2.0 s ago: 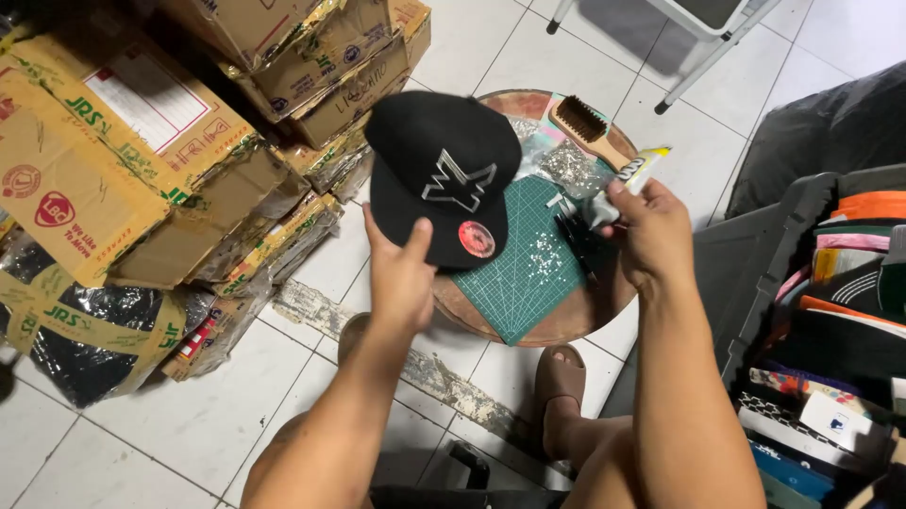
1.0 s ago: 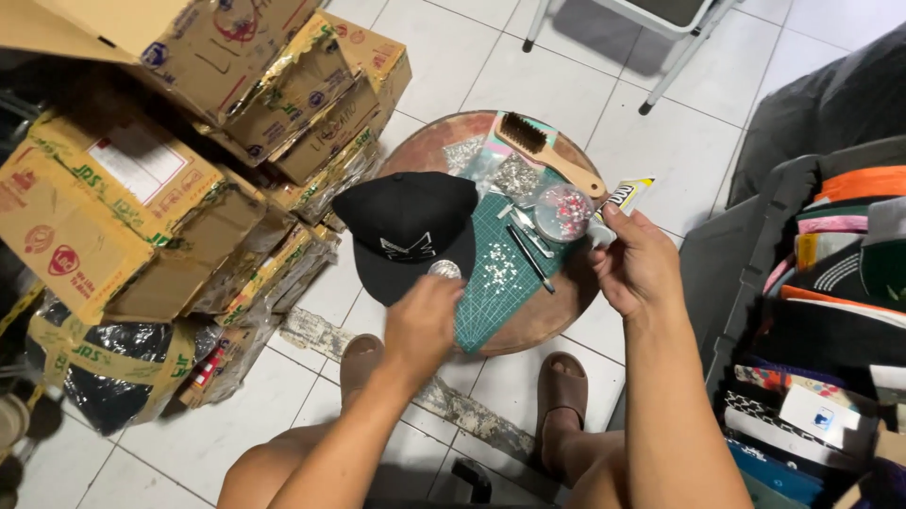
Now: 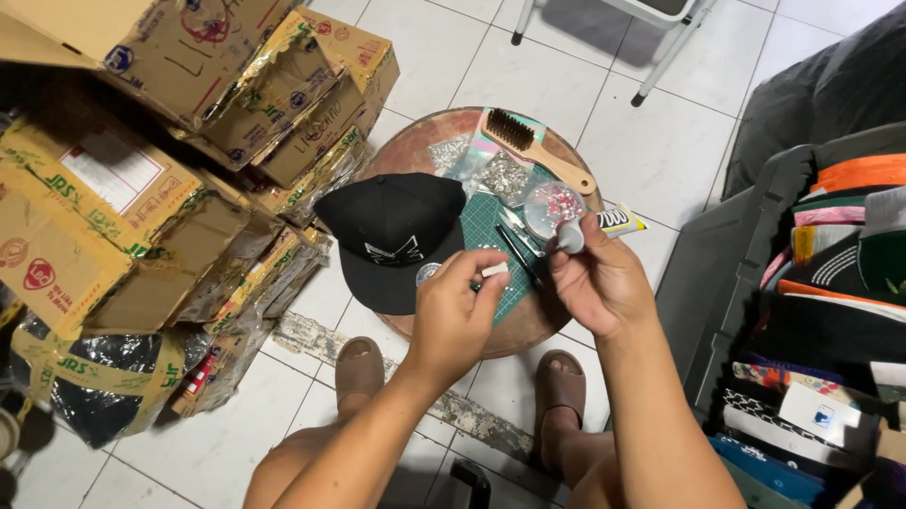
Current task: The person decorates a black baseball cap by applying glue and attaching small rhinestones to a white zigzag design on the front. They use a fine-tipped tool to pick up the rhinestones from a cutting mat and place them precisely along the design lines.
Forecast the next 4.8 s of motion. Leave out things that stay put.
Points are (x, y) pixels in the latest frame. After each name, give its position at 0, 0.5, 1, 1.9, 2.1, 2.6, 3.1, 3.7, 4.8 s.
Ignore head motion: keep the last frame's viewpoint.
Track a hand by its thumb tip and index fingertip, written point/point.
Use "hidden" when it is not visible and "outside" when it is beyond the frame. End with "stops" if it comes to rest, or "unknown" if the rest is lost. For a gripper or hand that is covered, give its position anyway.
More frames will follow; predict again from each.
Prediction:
E7000 glue tube: (606, 225) (580, 248) (577, 247) (573, 246) (574, 245) (579, 248) (549, 251) (517, 219) (528, 210)
small white glue tube cap: (494, 269) (479, 284) (477, 283) (475, 283) (473, 283) (467, 281) (470, 284) (460, 249) (516, 257)
left hand: (508, 276)/(508, 260) (495, 291)/(491, 271) (488, 288)/(487, 268) (485, 291)/(484, 270) (485, 289)/(484, 269) (477, 286)/(478, 266) (483, 283)/(482, 269) (479, 256)/(462, 218) (452, 239)/(434, 217)
right hand: (588, 215)/(576, 215) (563, 243)/(548, 249) (557, 242)/(548, 248) (550, 241)/(541, 250) (548, 241)/(546, 247) (540, 242)/(561, 236) (507, 260)/(533, 251) (538, 188)/(507, 211) (550, 157)/(523, 169)

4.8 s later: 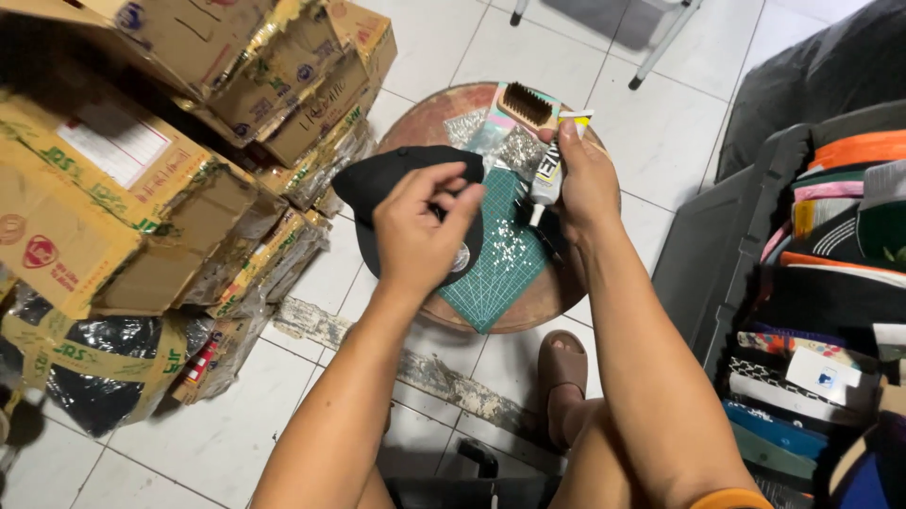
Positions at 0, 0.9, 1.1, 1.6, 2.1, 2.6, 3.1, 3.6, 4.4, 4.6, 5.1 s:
black baseball cap: (379, 191) (426, 191) (421, 191) (402, 162) (410, 160) (396, 163) (404, 140) (379, 173) (389, 174) (397, 167) (386, 155)
E7000 glue tube: (552, 164) (515, 128) (511, 143) (503, 145) stops
small white glue tube cap: (537, 215) (520, 185) (514, 189) stops
black rhinestone picker pen: (525, 198) (525, 198) (525, 198) (525, 198) (542, 212) (553, 224) (579, 129) (518, 147) (560, 130) (554, 108) (565, 175)
left hand: (481, 189)/(462, 166) (396, 231)/(383, 227) (379, 228)/(368, 231) (350, 182)/(362, 190) (351, 170)/(379, 161) (335, 174)/(374, 146) (340, 144)/(376, 119) (296, 182)/(366, 128) (306, 181)/(381, 133) (309, 150)/(389, 120) (291, 133)/(366, 113)
right hand: (573, 111)/(543, 126) (498, 141)/(526, 119) (517, 130)/(535, 119) (544, 207)/(556, 201) (549, 226)/(566, 220) (559, 224)/(580, 223) (558, 102)/(559, 110) (530, 102)/(516, 89) (570, 119)/(558, 105) (557, 106)/(547, 95) (550, 178)/(549, 174)

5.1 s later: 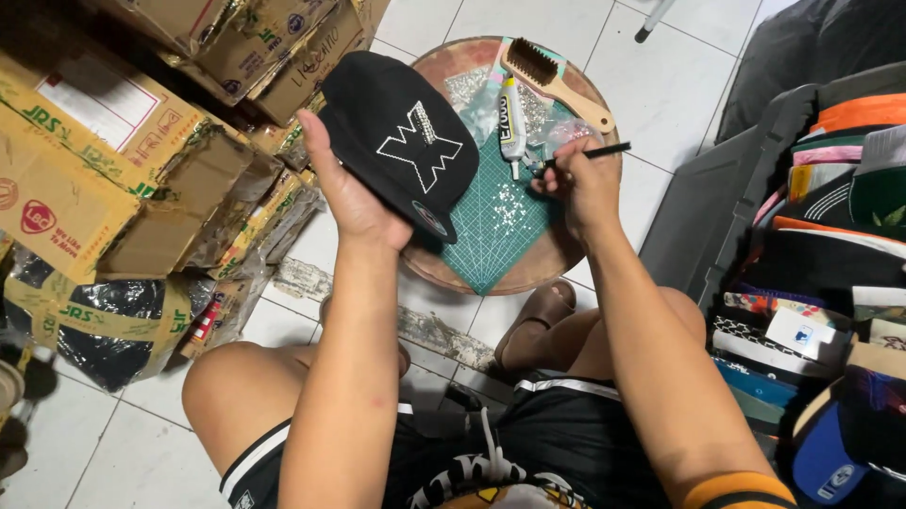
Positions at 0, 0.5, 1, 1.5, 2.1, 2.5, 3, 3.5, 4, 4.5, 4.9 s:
black baseball cap: (401, 139) (398, 130) (405, 138) (404, 140) (398, 142) (396, 144) stops
black rhinestone picker pen: (580, 157) (575, 180) (561, 189) (552, 190) (577, 170) (570, 168) (567, 170) stops
left hand: (301, 114)/(376, 90) (302, 112)/(368, 88) (314, 116)/(377, 94) (313, 122)/(375, 100) (306, 125)/(368, 102) (300, 127)/(363, 99) (296, 131)/(360, 104) (295, 138)/(361, 110) stops
right hand: (560, 155)/(559, 150) (552, 185)/(550, 181) (531, 201)/(531, 191) (525, 200)/(525, 192) (562, 166)/(560, 174) (573, 164)/(564, 168) (568, 166)/(567, 172) (538, 177)/(561, 161) (526, 179)/(536, 170) stops

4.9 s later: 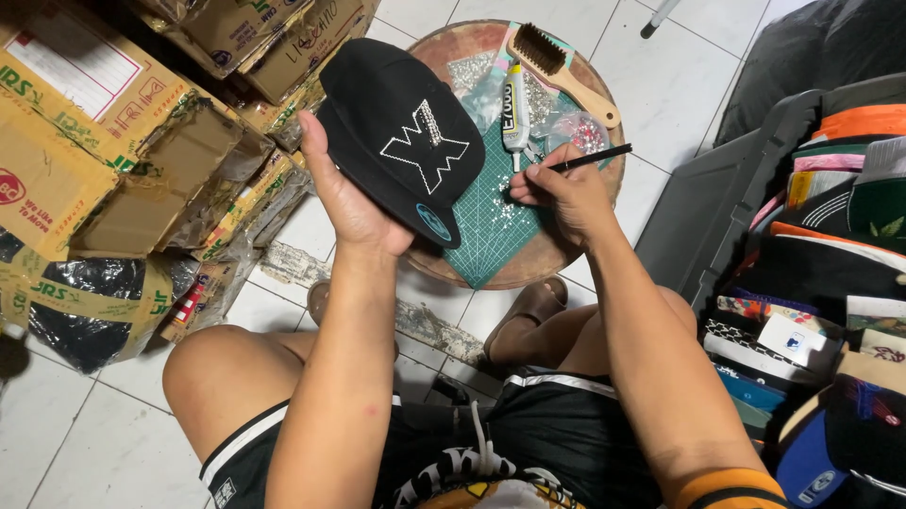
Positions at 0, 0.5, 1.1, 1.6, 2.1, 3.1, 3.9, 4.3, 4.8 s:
black baseball cap: (402, 134) (405, 135) (400, 114) (415, 129) stops
left hand: (303, 112)/(372, 92) (305, 116)/(373, 91) (327, 134)/(359, 105) (395, 186)/(352, 171) (410, 197)/(368, 181) (509, 202)/(504, 202) (513, 219)/(504, 219) (500, 210)/(509, 198) (483, 202)/(483, 199)
right hand: (529, 168)/(546, 165) (519, 178)/(542, 167) (523, 165)/(527, 173) (550, 163)/(522, 165) (533, 167)/(540, 167) (537, 166)/(544, 173) (546, 167)/(547, 163) (540, 174)/(542, 166) (540, 180)/(538, 170)

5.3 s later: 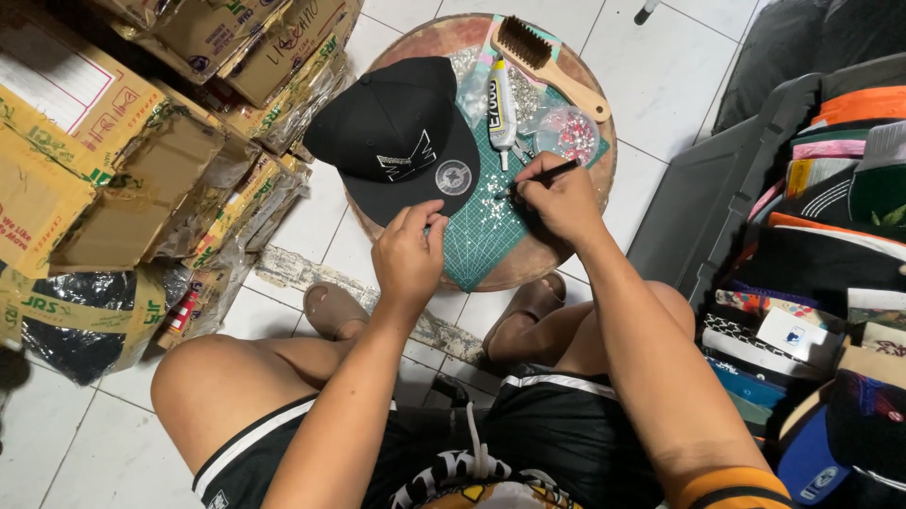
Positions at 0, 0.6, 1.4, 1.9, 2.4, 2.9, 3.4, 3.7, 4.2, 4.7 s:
black baseball cap: (394, 136) (394, 136) (393, 140) (394, 142) (383, 126) (347, 126) (374, 172) (405, 216) (412, 243) (402, 249)
black rhinestone picker pen: (545, 174) (535, 177) (539, 175) (561, 164) (562, 160) (572, 135) (582, 140) (587, 164) (589, 203) (565, 219)
left hand: (446, 219)/(443, 207) (397, 210)/(362, 201) (396, 192)/(341, 187) (392, 217)/(331, 201) (377, 200)/(331, 206) (325, 172)/(318, 170) (329, 177)/(376, 171) (345, 211)/(385, 204) (347, 234)/(396, 206) (344, 235)/(402, 220)
right hand: (518, 188)/(515, 180) (514, 194)/(508, 186) (519, 189)/(511, 181) (550, 159)/(546, 166) (569, 151)/(557, 154) (594, 128)/(575, 127) (592, 132)/(570, 127) (579, 155)/(563, 150) (551, 203)/(550, 192) (515, 215)/(519, 208)

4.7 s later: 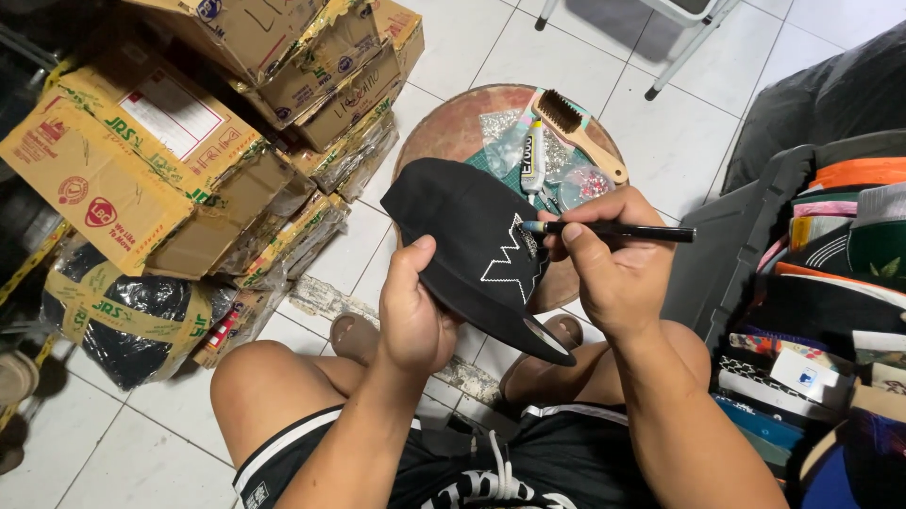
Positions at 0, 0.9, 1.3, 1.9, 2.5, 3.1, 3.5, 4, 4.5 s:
black baseball cap: (469, 249) (468, 248) (466, 251) (467, 253) (465, 254) (468, 235) (458, 215) (455, 163) (444, 116)
black rhinestone picker pen: (609, 229) (605, 233) (617, 232) (607, 242) (604, 242) (630, 166) (590, 102) (596, 101) (583, 106)
left hand: (421, 233)/(467, 227) (431, 244)/(442, 192) (428, 249)/(445, 203) (428, 250)/(447, 199) (428, 254)/(436, 194) (409, 233)/(437, 209) (386, 196)/(430, 179) (373, 155)/(427, 135) (381, 120)/(426, 99)
right hand: (566, 224)/(568, 220) (562, 226)/(563, 221) (574, 225)/(572, 221) (565, 233)/(566, 227) (562, 234)/(563, 229) (591, 166)/(589, 160) (577, 106)/(569, 93) (579, 105)/(577, 102) (566, 108)/(564, 107)

